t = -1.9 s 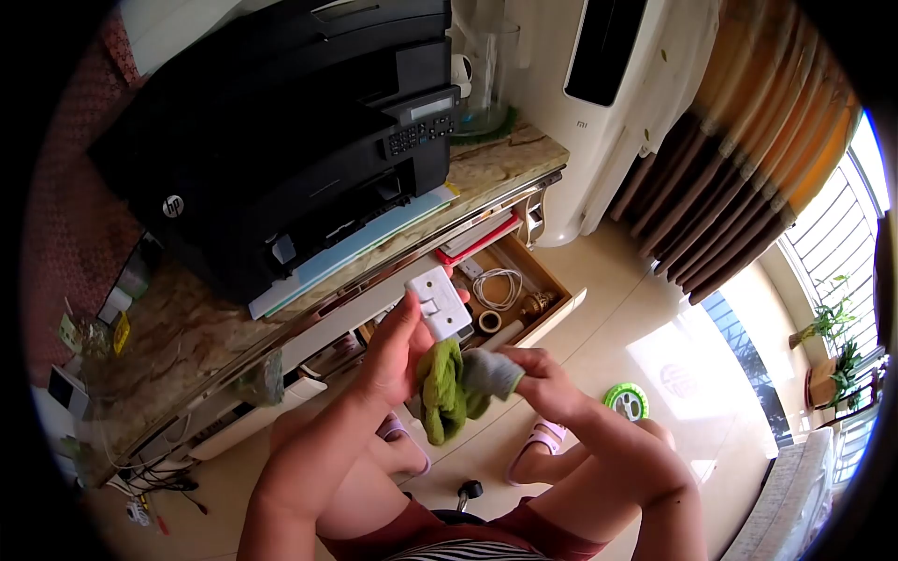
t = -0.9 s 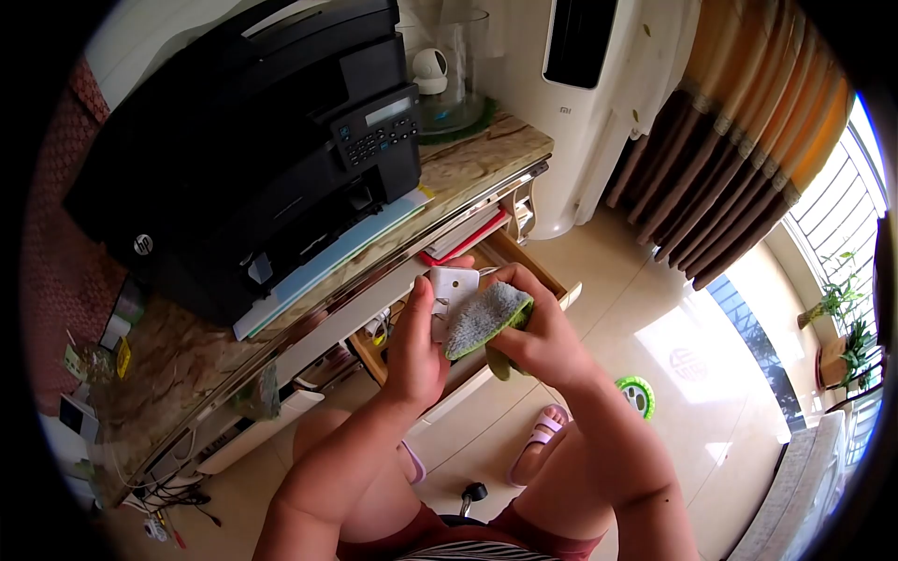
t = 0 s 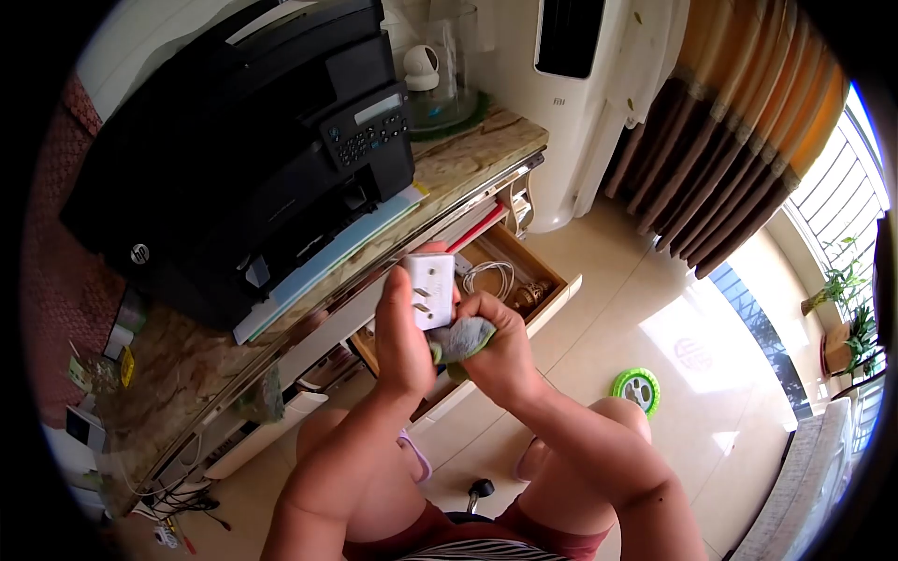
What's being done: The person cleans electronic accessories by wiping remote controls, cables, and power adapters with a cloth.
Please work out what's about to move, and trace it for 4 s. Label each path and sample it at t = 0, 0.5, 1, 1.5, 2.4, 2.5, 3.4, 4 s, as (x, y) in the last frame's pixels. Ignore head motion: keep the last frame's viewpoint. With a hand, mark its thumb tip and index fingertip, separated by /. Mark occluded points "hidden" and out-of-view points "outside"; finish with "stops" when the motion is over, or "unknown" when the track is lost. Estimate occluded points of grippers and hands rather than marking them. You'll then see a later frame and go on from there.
white power plug adapter: (429, 292) (426, 292) (445, 313) (453, 318) (431, 306) (439, 311) (471, 331) (432, 293)
green and grey cleaning cloth: (460, 344) (457, 322) (471, 309) (469, 302) (468, 326) (471, 317) (493, 298) (452, 329)
left hand: (387, 265)/(438, 246) (387, 268)/(430, 240) (421, 286)/(453, 258) (426, 294)/(452, 272) (396, 283)/(435, 258) (410, 288)/(444, 268) (451, 303)/(479, 317) (393, 278)/(430, 256)
right hand: (440, 336)/(453, 327) (446, 327)/(445, 257) (454, 301)/(456, 277) (454, 286)/(455, 276) (455, 330)/(456, 311) (459, 317)/(459, 293) (483, 287)/(489, 269) (444, 339)/(447, 308)

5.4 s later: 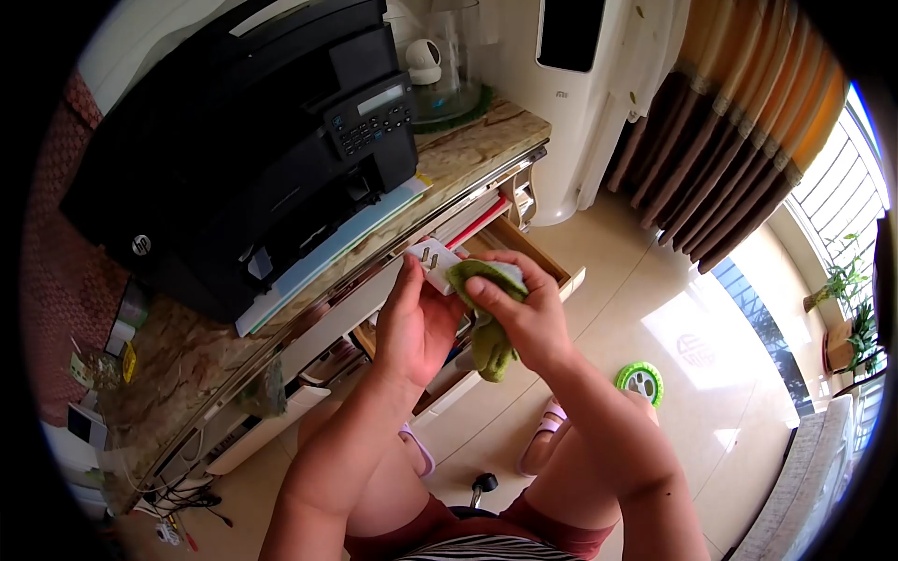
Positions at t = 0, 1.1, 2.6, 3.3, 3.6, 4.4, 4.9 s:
white power plug adapter: (439, 266) (444, 281) (481, 278) (469, 283) (475, 277) stops
green and grey cleaning cloth: (488, 306) (510, 298) (508, 295) (508, 292) (517, 298) (508, 303) (510, 305)
left hand: (408, 256)/(439, 242) (422, 262)/(441, 256) (468, 280)/(483, 267) (456, 280)/(471, 268) (456, 272)/(476, 260) (459, 276)/(476, 265) (453, 272)/(471, 263)
right hand: (472, 281)/(474, 261) (497, 257)/(497, 256) (510, 233)/(500, 244) (487, 276)/(491, 267) (499, 271)/(497, 271) (486, 277)/(493, 260) (486, 274)/(488, 267)

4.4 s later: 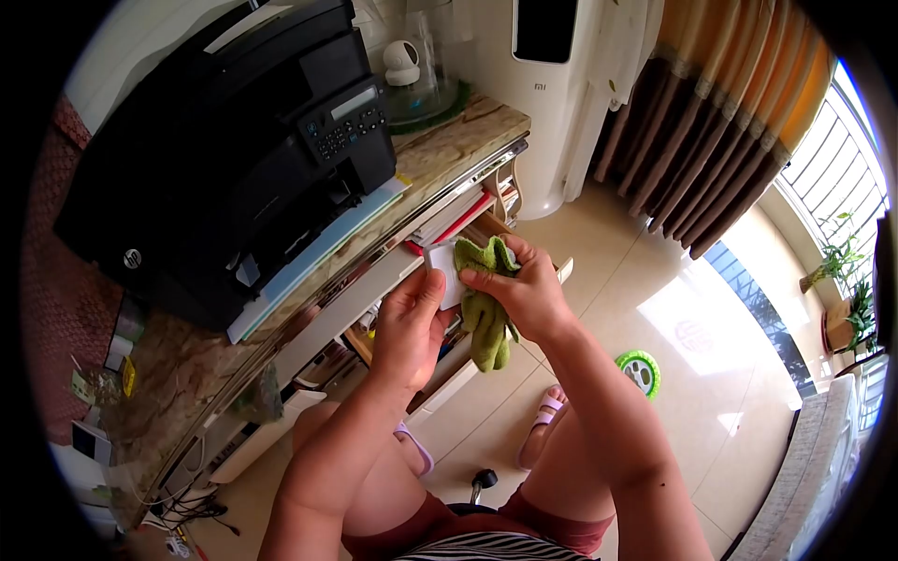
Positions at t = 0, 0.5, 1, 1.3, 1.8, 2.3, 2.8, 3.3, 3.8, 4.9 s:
green and grey cleaning cloth: (485, 296) (488, 298) (465, 295) (486, 287) (462, 293) (489, 293) (490, 298) (456, 313) (457, 299) (485, 307)
left hand: (434, 272)/(452, 260) (427, 267)/(446, 258) (420, 264)/(444, 250) (429, 262)/(459, 249) (423, 267)/(448, 255) (430, 262)/(458, 254) (467, 286)/(454, 245) (412, 262)/(431, 242) (423, 262)/(435, 240) (464, 293)/(450, 265)
right hand: (462, 272)/(469, 254) (461, 269)/(464, 262) (443, 283)/(454, 257) (463, 246)/(474, 233) (443, 293)/(455, 268) (490, 226)/(493, 232) (506, 228)/(488, 238) (456, 310)/(441, 289) (468, 296)/(449, 273) (469, 272)/(463, 266)

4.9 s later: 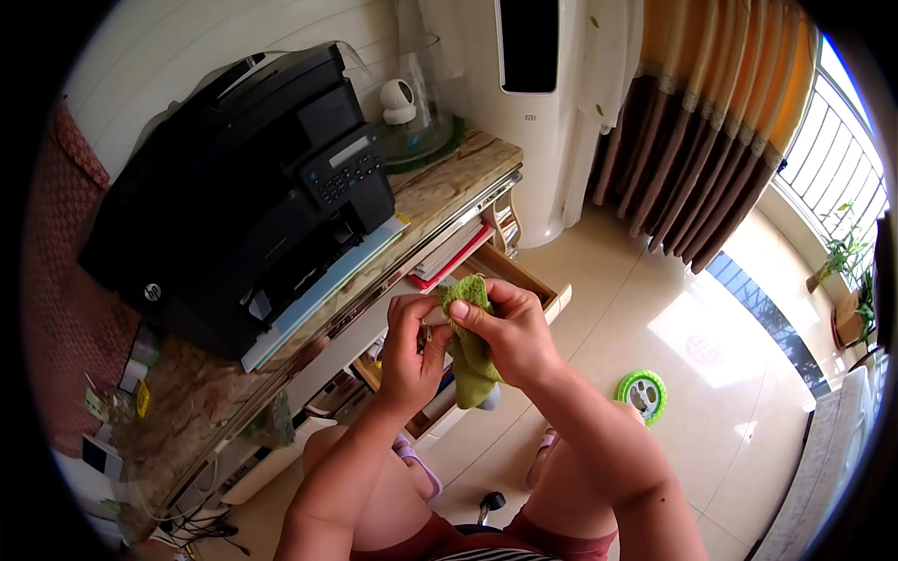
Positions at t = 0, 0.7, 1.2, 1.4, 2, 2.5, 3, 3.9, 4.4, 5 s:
white power plug adapter: (439, 317) (450, 322) (457, 320) (434, 301) (439, 305) (449, 321) (466, 322) (466, 329) (425, 301) (421, 301)
green and grey cleaning cloth: (470, 338) (473, 329) (481, 319) (481, 323) (479, 309) (483, 335) (507, 329) (507, 336) (457, 358) (479, 324)
left hand: (452, 326)/(439, 300) (456, 332)/(448, 310) (466, 328)/(459, 302) (435, 308)/(429, 282) (448, 317)/(436, 278) (460, 331)/(453, 304) (469, 335)/(464, 304) (465, 337)/(462, 312) (424, 306)/(430, 288) (422, 308)/(417, 282)
right hand: (454, 307)/(450, 301) (453, 297)/(452, 293) (476, 280)/(465, 279) (489, 269)/(476, 269) (482, 273)/(472, 260) (456, 297)/(456, 292) (498, 260)/(482, 273) (496, 273)/(481, 285) (476, 326)/(482, 334) (470, 300)/(471, 301)

